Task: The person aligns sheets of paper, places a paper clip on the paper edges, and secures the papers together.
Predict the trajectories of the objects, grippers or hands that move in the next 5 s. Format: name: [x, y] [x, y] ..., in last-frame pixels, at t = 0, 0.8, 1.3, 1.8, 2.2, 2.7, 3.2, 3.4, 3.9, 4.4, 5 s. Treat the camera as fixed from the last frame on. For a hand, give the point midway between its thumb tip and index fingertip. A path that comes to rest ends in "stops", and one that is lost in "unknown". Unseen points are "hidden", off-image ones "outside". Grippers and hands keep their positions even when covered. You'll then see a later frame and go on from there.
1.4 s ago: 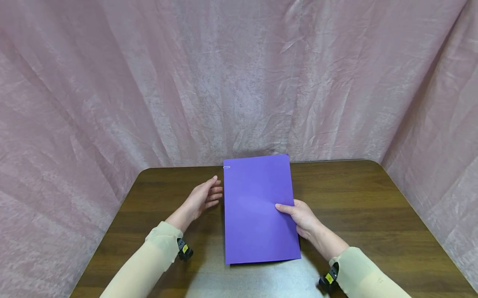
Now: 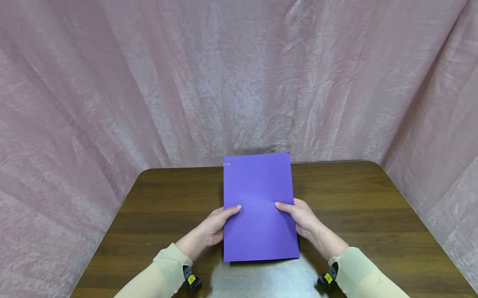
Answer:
right hand: [273, 204] [272, 204] [273, 205] [274, 205] [275, 205] [278, 206] [282, 207] stops

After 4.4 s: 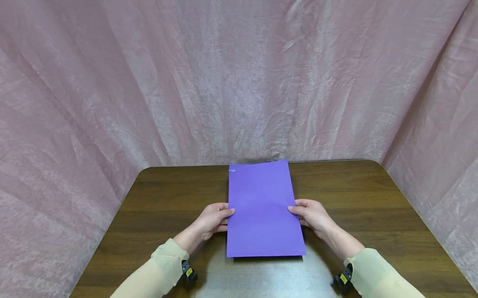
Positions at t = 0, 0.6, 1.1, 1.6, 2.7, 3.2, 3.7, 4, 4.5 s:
right hand: [284, 207] [284, 206] [283, 201] stops

